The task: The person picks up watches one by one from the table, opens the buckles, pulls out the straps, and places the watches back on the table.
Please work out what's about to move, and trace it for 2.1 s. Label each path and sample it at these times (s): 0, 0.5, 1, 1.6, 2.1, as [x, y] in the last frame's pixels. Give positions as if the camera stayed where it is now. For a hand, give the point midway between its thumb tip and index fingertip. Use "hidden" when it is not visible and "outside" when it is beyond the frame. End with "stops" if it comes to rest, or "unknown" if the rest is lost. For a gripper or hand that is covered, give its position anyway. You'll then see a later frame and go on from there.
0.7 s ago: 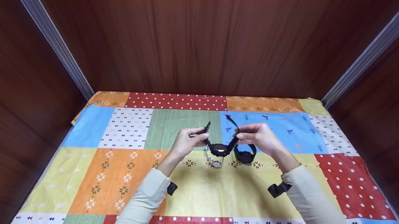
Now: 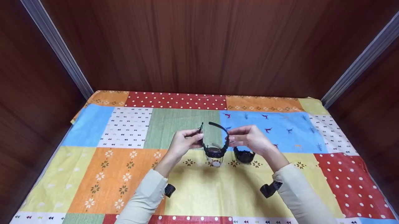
black digital wristwatch: [214, 151] [206, 159] [196, 164] [185, 166] [184, 163]
left hand: [205, 131] [197, 138] [188, 145] [179, 147] [177, 147]
right hand: [232, 134] [220, 140] [210, 146] [201, 151] [199, 151]

